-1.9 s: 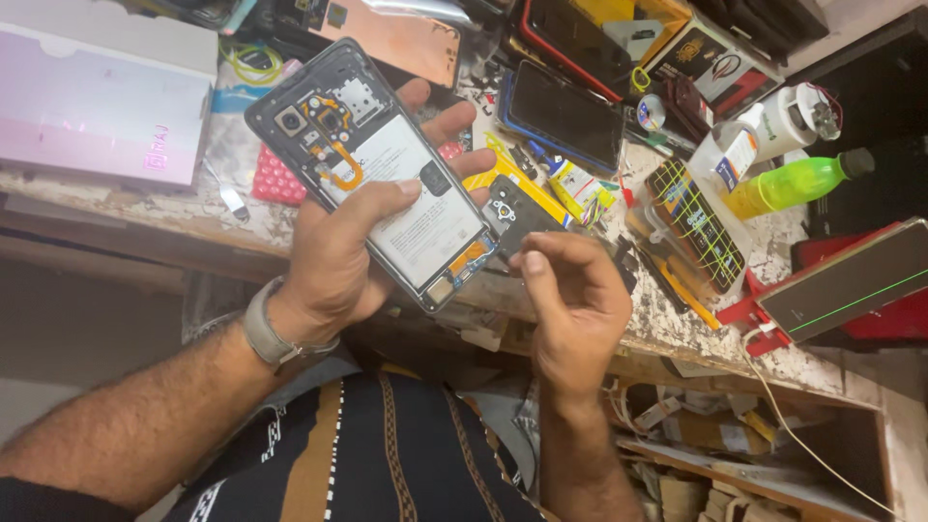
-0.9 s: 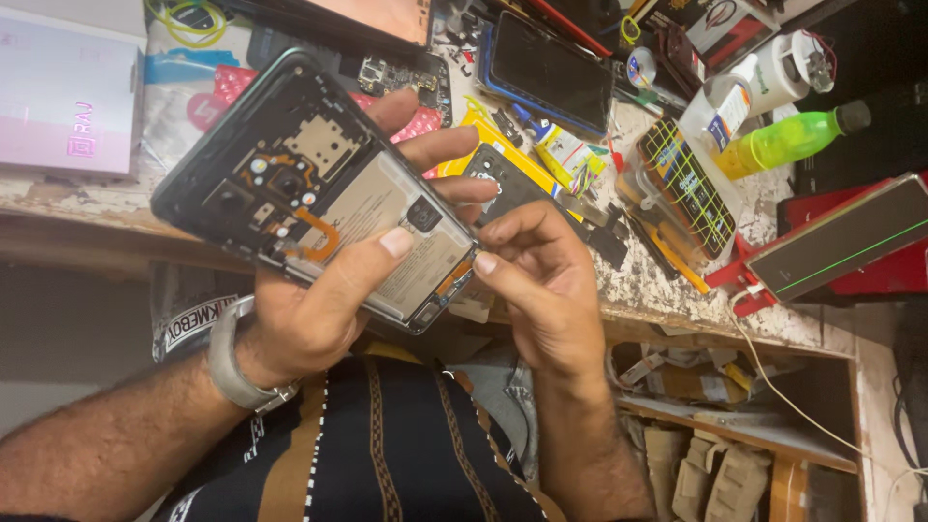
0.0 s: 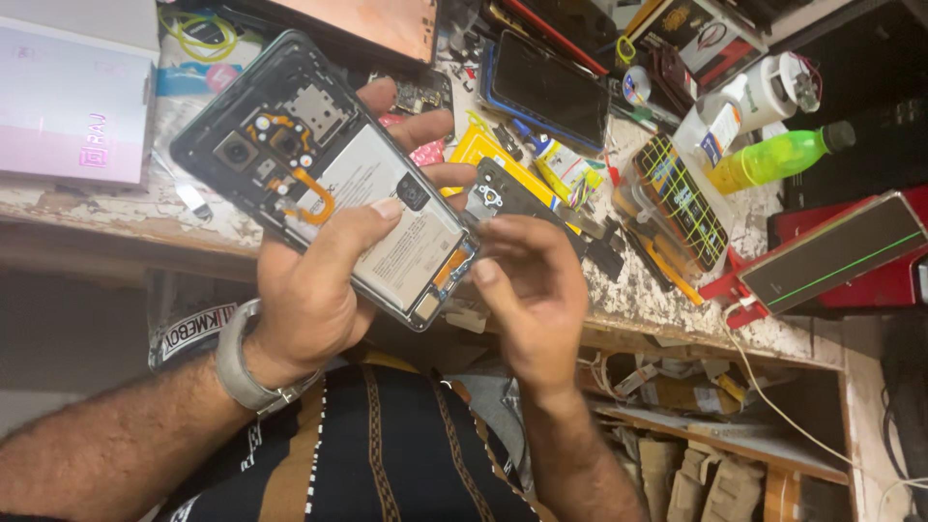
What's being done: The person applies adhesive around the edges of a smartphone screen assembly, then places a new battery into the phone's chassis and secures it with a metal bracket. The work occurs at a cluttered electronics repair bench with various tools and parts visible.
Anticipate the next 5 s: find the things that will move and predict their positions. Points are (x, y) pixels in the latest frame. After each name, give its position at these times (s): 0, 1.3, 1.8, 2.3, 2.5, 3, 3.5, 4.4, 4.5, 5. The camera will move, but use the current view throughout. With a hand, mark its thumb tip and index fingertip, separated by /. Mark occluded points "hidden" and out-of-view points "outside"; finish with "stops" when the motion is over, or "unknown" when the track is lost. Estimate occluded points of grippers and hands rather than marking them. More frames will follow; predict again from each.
opened smartphone chassis with battery: (336, 186) (289, 127) (287, 133) (285, 130) (286, 131) (282, 133) (286, 135) (319, 123) (325, 119) (327, 116)
left hand: (379, 211)/(384, 89) (309, 116)/(301, 41) (304, 113)/(286, 54) (310, 121)/(286, 58) (313, 122)/(289, 57) (308, 122)/(284, 60) (316, 127)/(289, 61) (360, 133)/(355, 36) (369, 130)/(362, 30) (357, 114)/(348, 33)
right hand: (481, 265)/(498, 229) (424, 192)/(416, 166) (405, 191)/(398, 161) (399, 196)/(391, 166) (402, 196)/(388, 169) (416, 199)/(396, 165) (415, 202)/(386, 167) (454, 180)/(459, 170) (456, 179)/(461, 166) (436, 173)/(440, 155)

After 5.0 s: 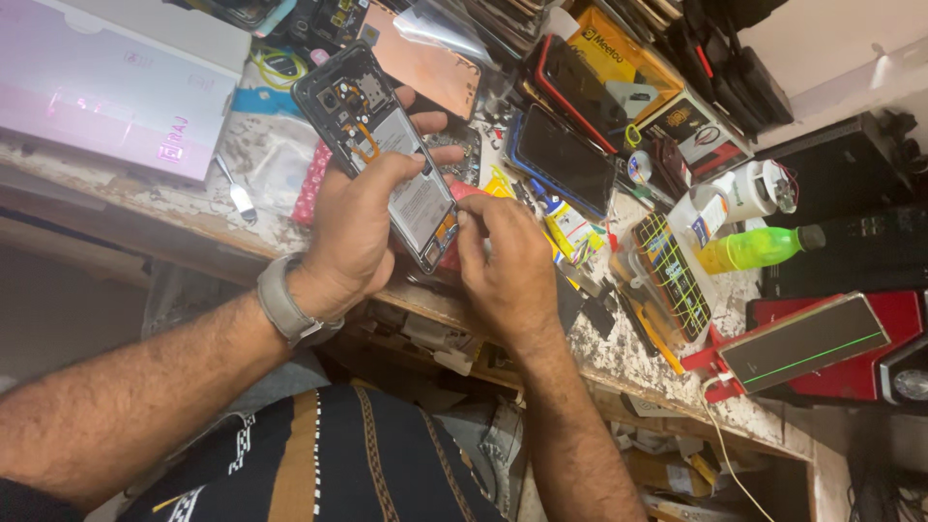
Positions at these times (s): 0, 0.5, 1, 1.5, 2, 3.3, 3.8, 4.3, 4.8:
opened smartphone chassis with battery: (380, 158) (379, 156) (369, 159) (360, 154) (335, 141) (358, 163) (354, 176) (373, 157) (396, 153)
left hand: (407, 160)/(409, 98) (405, 167)/(429, 92) (388, 155)/(419, 92) (371, 137)/(391, 88) (337, 116)/(373, 60) (377, 152)/(415, 89) (372, 160)/(416, 101) (387, 128)/(412, 94) (428, 125)/(431, 89)
right hand: (462, 217)/(468, 204) (468, 217)/(464, 215) (460, 222)/(456, 218) (461, 231)/(474, 207) (422, 263)/(460, 191) (478, 266)/(500, 238) (465, 261)/(482, 264) (491, 247)/(517, 223) (482, 229)/(497, 214)

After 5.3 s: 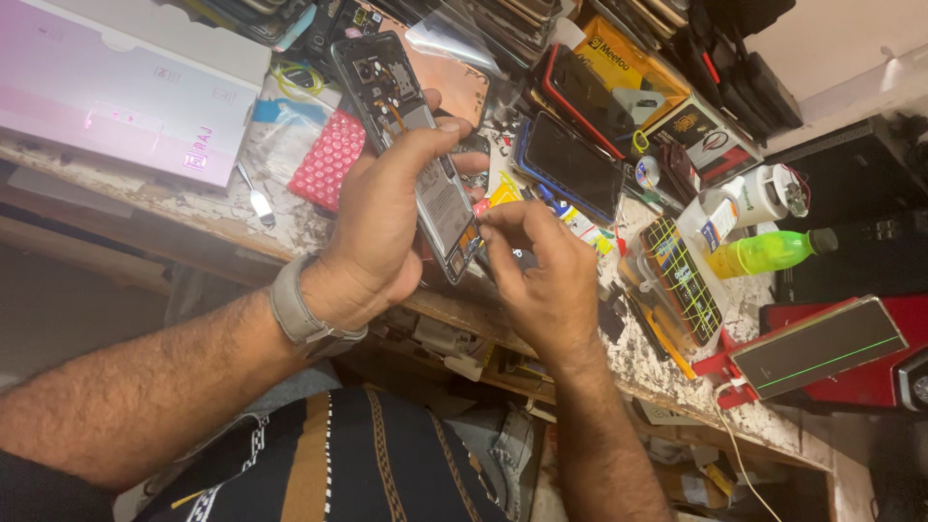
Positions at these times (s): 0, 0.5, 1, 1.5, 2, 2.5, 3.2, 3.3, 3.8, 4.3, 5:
opened smartphone chassis with battery: (412, 160) (406, 159) (401, 160) (399, 172) (379, 176) (353, 183) (338, 172) (351, 169) (376, 168) (203, 83) (196, 124)
pink bubble wrap pouch: (389, 183) (389, 183) (389, 183) (389, 183) (389, 183) (389, 183) (389, 183) (389, 183) (389, 183) (389, 183) (408, 152)
left hand: (442, 132)/(443, 100) (435, 130)/(438, 97) (429, 134)/(435, 96) (416, 151)/(445, 109) (399, 158)/(427, 110) (369, 161)/(409, 118) (336, 150)/(363, 136) (362, 151)/(386, 138) (385, 132)/(396, 118) (186, 49)/(186, 17) (185, 101)/(183, 72)
right hand: (487, 232)/(495, 218) (492, 231)/(494, 217) (492, 248)/(487, 228) (484, 260)/(484, 240) (480, 272)/(480, 247) (467, 290)/(462, 254) (508, 373)/(516, 362) (506, 379)/(517, 367) (627, 352)/(645, 338) (491, 296)/(526, 242) (449, 214)/(451, 155)

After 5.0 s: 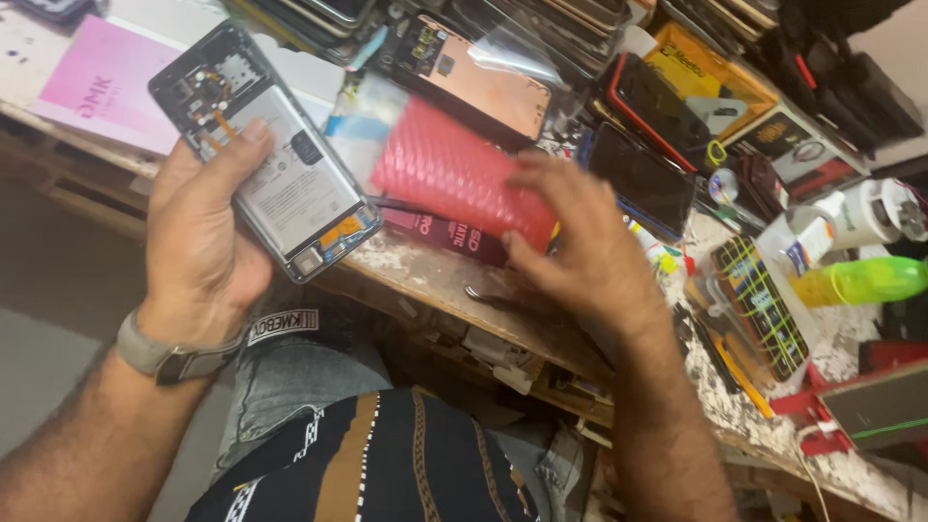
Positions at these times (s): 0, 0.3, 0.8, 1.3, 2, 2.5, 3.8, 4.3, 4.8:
opened smartphone chassis with battery: (265, 152) (336, 175) (370, 197) (408, 202) (438, 220) (448, 231) (471, 227) (464, 232) (488, 247)
pink bubble wrap pouch: (467, 177) (473, 142) (429, 162) stops
left hand: (257, 131)/(256, 104) (332, 159)/(332, 126) (366, 180)/(366, 159) (408, 191)/(407, 151) (438, 205)/(438, 176) (455, 215)/(446, 189) (487, 215)/(469, 175) (482, 221)/(465, 175) (491, 271)/(461, 154)
right hand: (506, 240)/(511, 179) (513, 203)/(519, 146) (591, 205)/(614, 158) (581, 365)/(631, 296) (611, 277)/(628, 259) (580, 228)/(591, 215) (524, 370)/(517, 327) (555, 349)/(567, 336) (566, 346)/(574, 339)

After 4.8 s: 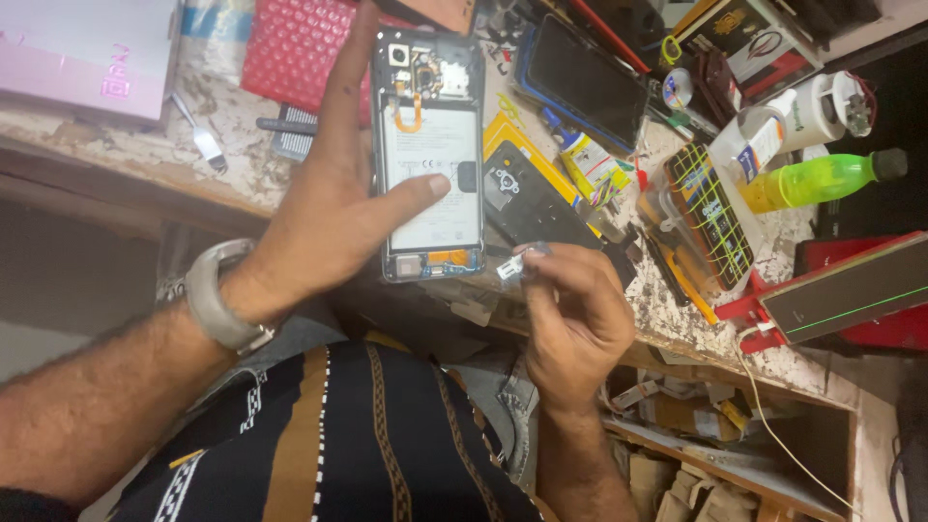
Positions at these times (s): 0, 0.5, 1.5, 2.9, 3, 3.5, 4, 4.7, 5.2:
opened smartphone chassis with battery: (429, 154) (461, 203) (461, 203) (448, 186) (451, 184) (455, 192) (457, 192) (458, 192) (465, 188)
small black metal bracket: (519, 262) (502, 217) (491, 217) (513, 286) (502, 293) (477, 297) stops
left hand: (437, 186)/(385, 38) (481, 238)/(480, 229) (471, 230)/(466, 229) (437, 265)/(478, 168) (426, 269)/(473, 164) (428, 275)/(477, 171) (432, 275)/(480, 182) (444, 299)/(480, 163) (440, 300)/(487, 165)
right hand: (527, 263)/(534, 254) (520, 230)/(558, 214) (550, 232)/(538, 219) (538, 304)/(551, 276) (529, 314)/(539, 287) (506, 314)/(512, 285) (507, 313)/(509, 283) (500, 316)/(503, 286) (518, 305)/(537, 259)

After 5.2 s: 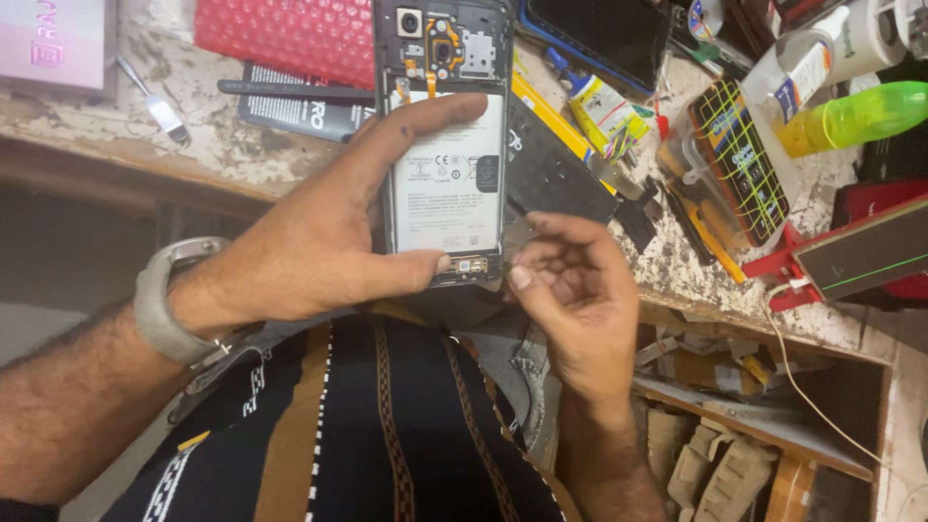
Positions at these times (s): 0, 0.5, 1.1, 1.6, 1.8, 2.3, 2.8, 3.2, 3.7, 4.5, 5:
opened smartphone chassis with battery: (444, 139) (448, 140) (466, 127) (478, 135) (490, 142) (460, 120) (473, 127) (485, 136) (456, 115) (443, 106) (446, 94)
small black metal bracket: (464, 267) (465, 270) (461, 256) (458, 259) (458, 259) (453, 251) (455, 256) (457, 258) (452, 250) (456, 236) (462, 228)
left hand: (424, 272)/(472, 109) (428, 272)/(482, 116) (452, 257)/(478, 175) (459, 260)/(486, 183) (463, 262)/(493, 188) (448, 246)/(467, 162) (456, 256)/(473, 173) (461, 258)/(484, 180) (448, 246)/(460, 153) (449, 236)/(453, 132) (421, 243)/(457, 116)
right hand: (517, 272)/(538, 220) (504, 272)/(498, 253) (493, 262)/(490, 245) (486, 258)/(496, 234) (484, 256)/(495, 232) (486, 255)/(489, 228) (488, 257)/(497, 244) (489, 257)/(496, 243) (489, 254)/(492, 229) (487, 253)/(499, 206) (500, 241)/(516, 186)

